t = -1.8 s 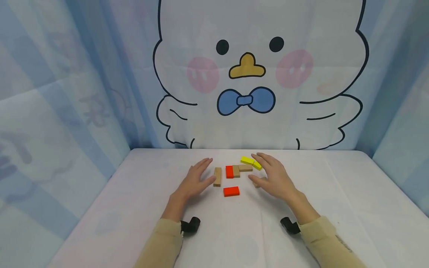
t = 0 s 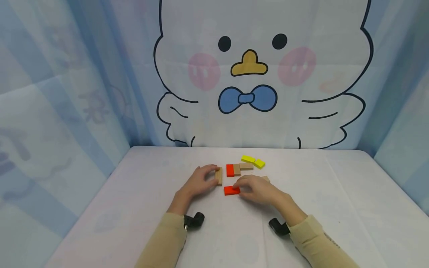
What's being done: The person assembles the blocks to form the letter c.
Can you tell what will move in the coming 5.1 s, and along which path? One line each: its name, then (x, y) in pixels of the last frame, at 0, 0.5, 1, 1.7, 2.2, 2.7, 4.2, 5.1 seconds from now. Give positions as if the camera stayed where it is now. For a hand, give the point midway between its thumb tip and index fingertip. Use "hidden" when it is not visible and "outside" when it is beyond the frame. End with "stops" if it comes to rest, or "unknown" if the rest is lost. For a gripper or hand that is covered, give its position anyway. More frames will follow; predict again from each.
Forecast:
right hand: (237, 191) (236, 194) (234, 196) (232, 198) (231, 198) unknown

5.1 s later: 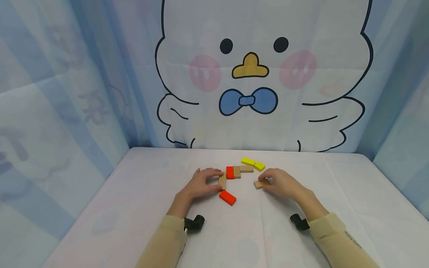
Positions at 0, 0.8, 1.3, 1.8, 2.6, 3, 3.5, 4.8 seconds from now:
plain wooden block: (261, 183) (259, 190) (255, 193) (250, 198) (245, 203) (242, 204) stops
right hand: (261, 183) (260, 189) (256, 193) (251, 198) (247, 203) (244, 205) (243, 206) (247, 185)

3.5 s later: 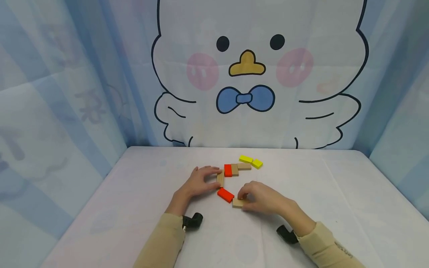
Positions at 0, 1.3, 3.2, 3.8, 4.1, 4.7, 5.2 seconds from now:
plain wooden block: (235, 170) (235, 170) (234, 170) (234, 168) (236, 168) (246, 179) (250, 190)
right hand: (241, 203) (244, 183) (234, 170) (233, 167) (235, 168) (245, 180) (250, 191)

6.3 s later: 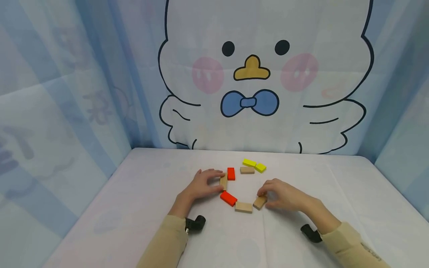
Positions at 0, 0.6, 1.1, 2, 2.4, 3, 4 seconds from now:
right hand: (262, 200) (261, 202) (262, 203) (262, 202) (265, 195) (265, 179) (262, 167)

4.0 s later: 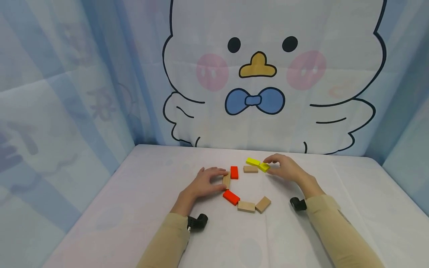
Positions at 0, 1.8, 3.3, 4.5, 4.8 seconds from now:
yellow block: (264, 167) (268, 179) (268, 191) stops
right hand: (267, 166) (269, 179) (268, 191) stops

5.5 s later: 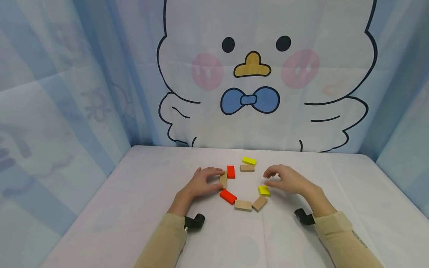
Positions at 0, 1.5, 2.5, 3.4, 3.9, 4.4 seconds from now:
right hand: (264, 180) (240, 165) (229, 174) (234, 174) (235, 171) (235, 168)

